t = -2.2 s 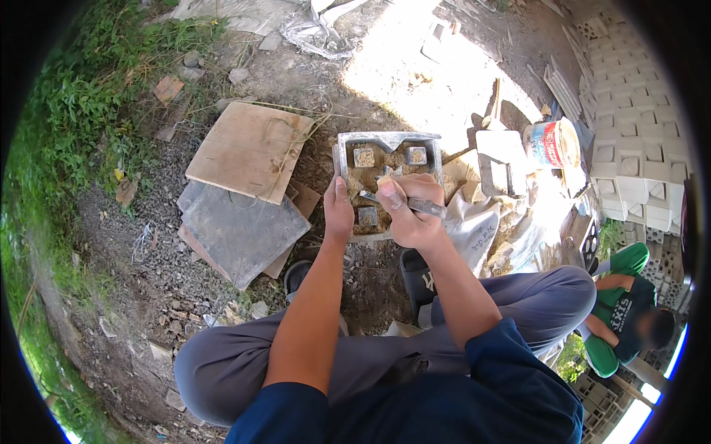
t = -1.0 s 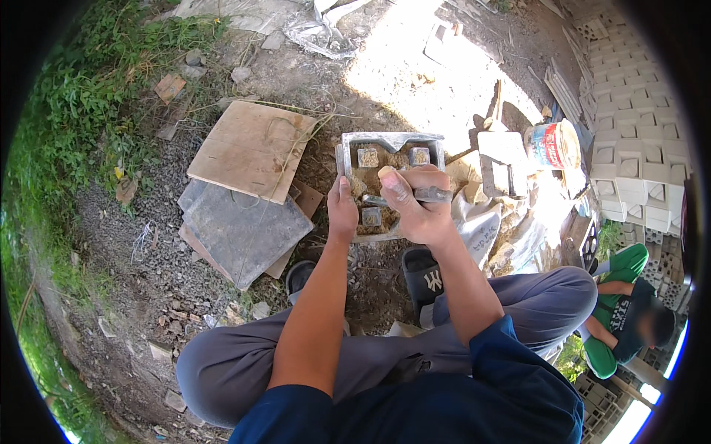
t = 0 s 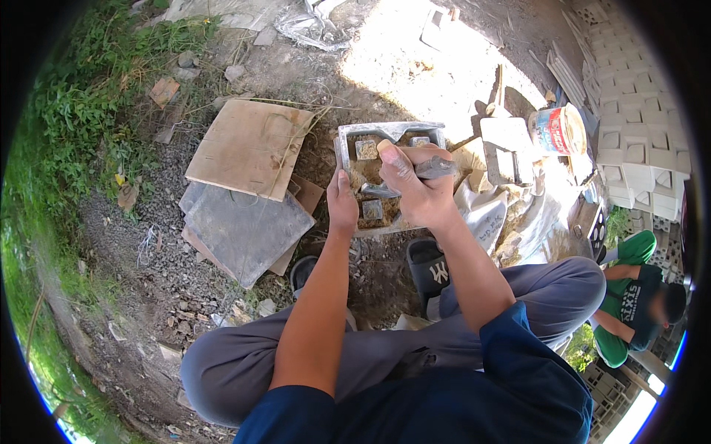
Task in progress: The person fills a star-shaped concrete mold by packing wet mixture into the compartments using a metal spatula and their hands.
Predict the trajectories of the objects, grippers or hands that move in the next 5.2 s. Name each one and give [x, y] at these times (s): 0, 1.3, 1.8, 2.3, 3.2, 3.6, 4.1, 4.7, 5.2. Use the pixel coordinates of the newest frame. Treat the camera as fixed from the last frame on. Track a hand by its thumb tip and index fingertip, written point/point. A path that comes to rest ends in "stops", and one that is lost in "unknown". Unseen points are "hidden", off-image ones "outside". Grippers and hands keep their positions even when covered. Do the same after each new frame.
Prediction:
flat metal spatula: [400, 182] [404, 201] [399, 195] [443, 184] [406, 192] [398, 201] [403, 195] [394, 185] [400, 190]
right hand: [388, 158]/[407, 187] [381, 196]/[394, 212] [369, 192]/[385, 209] [565, 197]/[473, 190] [482, 198]/[442, 212] [478, 217]/[439, 225] [478, 194]/[436, 212] [453, 162]/[427, 194] [457, 166]/[430, 200]

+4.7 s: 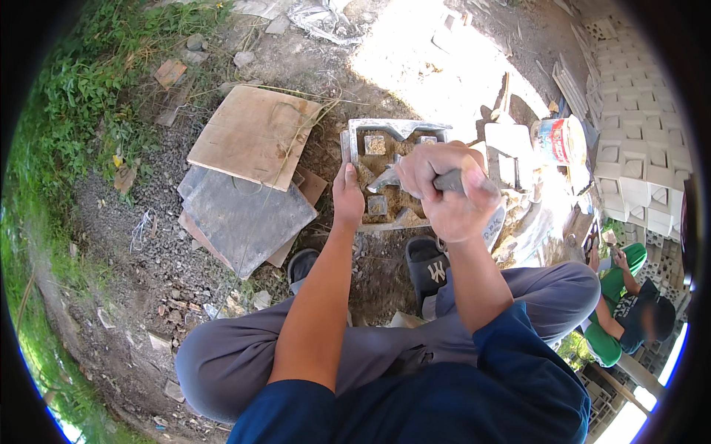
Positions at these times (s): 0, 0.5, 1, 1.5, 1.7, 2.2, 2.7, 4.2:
flat metal spatula: [411, 179] [417, 185] [417, 179] [429, 195] [424, 193] [415, 188] [416, 191] [412, 193]
right hand: [474, 160]/[440, 191] [478, 165]/[442, 197] [502, 190]/[453, 206] [535, 212]/[469, 223] [533, 211]/[469, 220] [506, 205]/[449, 208] [511, 208]/[453, 208] [476, 194]/[441, 215]

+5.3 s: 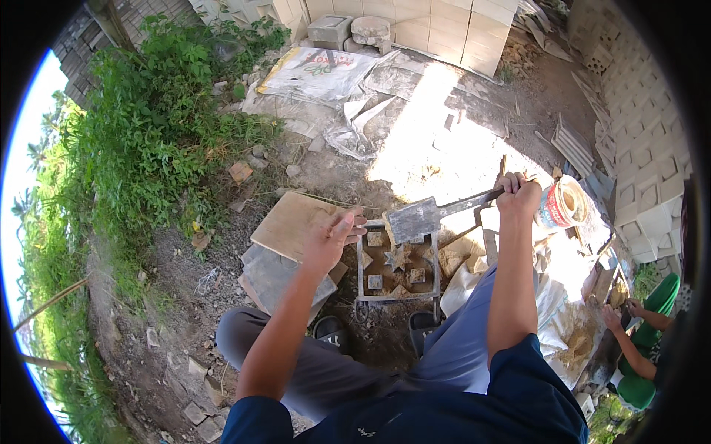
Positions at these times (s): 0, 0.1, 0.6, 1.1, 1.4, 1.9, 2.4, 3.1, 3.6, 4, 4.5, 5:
flat metal spatula: [447, 210] [444, 206] [444, 206] [436, 202] [436, 202] [399, 218] [390, 257] [363, 293] [357, 287] [360, 284] [359, 282] [361, 293]
left hand: [350, 212]/[359, 208] [364, 224]/[368, 213] [387, 223]/[385, 221] [364, 212]/[370, 215] [361, 221]/[368, 224] [346, 246]/[351, 247] [343, 271]/[346, 283] [332, 268]/[359, 271] [336, 274]/[365, 280] [356, 273]/[363, 285] [365, 285]/[362, 275] [365, 286]/[360, 278]
right hand: [522, 178]/[526, 177] [516, 180]/[522, 180] [525, 173]/[517, 176] [516, 176]/[513, 183] [522, 178]/[516, 185] [503, 164]/[485, 181] [443, 210]/[428, 230] [365, 315]/[378, 309] [350, 330]/[371, 320] [355, 313]/[374, 314] [367, 303]/[380, 309] [364, 306]/[380, 314]

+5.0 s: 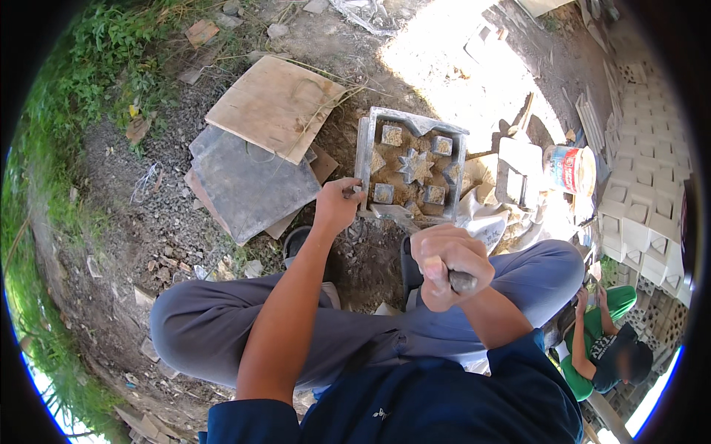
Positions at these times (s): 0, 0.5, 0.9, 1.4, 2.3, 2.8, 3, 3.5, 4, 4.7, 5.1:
flat metal spatula: [413, 231] [413, 229] [408, 223] [410, 234] [410, 235] [426, 235] [408, 224] [474, 219] [475, 212] [436, 199] [443, 202]
left hand: [363, 193]/[356, 180] [364, 194]/[358, 181] [364, 195]/[358, 182] [360, 193]/[359, 182] [345, 184]/[351, 179] [348, 176]/[350, 179] [346, 173]/[344, 181] [344, 167]/[342, 174] [353, 171]/[345, 180] [352, 169]/[344, 182] [355, 164]/[344, 178]
right hand: [424, 257]/[437, 268] [415, 234]/[425, 250] [424, 246]/[429, 257] [417, 240]/[423, 253] [431, 259]/[440, 271] [469, 266]/[472, 278] [419, 242]/[426, 254] [587, 258]/[522, 252] [548, 227]/[507, 247] [476, 183]/[463, 205] [475, 188]/[469, 196]

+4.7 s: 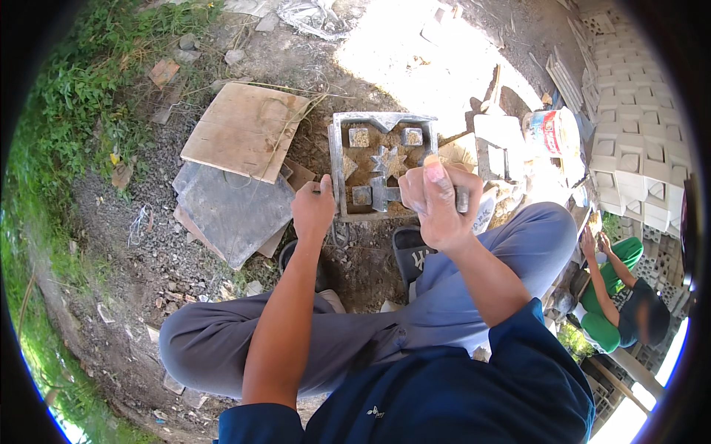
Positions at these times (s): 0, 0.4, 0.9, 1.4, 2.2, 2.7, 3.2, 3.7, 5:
flat metal spatula: [404, 195] [412, 197] [415, 198] [413, 204] [416, 208] [424, 208] [427, 214] [430, 215] [424, 214]
right hand: [441, 171]/[434, 196] [441, 177]/[437, 186] [425, 180]/[426, 197] [437, 192]/[434, 215] [454, 192]/[448, 217] [453, 192]/[446, 220] [464, 217]/[462, 241] [467, 219]/[458, 241] [437, 206]/[450, 233]

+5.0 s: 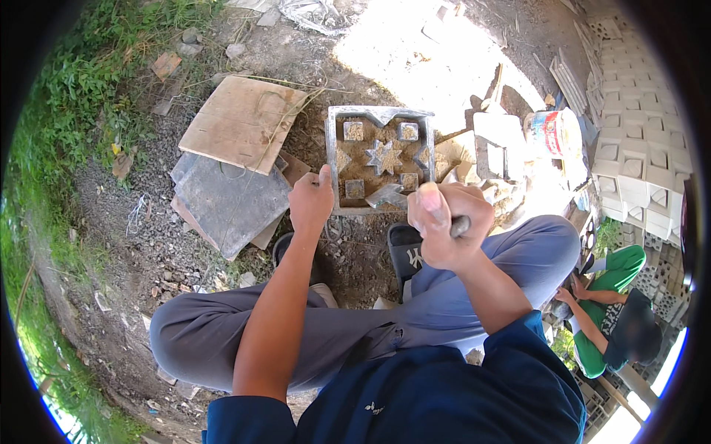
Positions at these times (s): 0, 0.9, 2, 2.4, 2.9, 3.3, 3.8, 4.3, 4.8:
flat metal spatula: [410, 205] [404, 202] [410, 198] [370, 211] [346, 202] [337, 193] [347, 204] [352, 188] [388, 193]
left hand: [330, 167]/[325, 183] [328, 166]/[323, 183] [325, 171]/[323, 181] [310, 162]/[329, 181] [302, 161]/[327, 179] [301, 160]/[328, 184] [300, 160]/[328, 186] [298, 158]/[324, 177] [289, 152]/[310, 162]
right hand: [422, 197]/[437, 227] [427, 183]/[432, 218] [449, 194]/[444, 202] [430, 241]/[442, 238] [361, 190]/[399, 210] [352, 183]/[374, 209] [351, 190]/[387, 211] [348, 167]/[368, 197] [469, 152]/[438, 195]

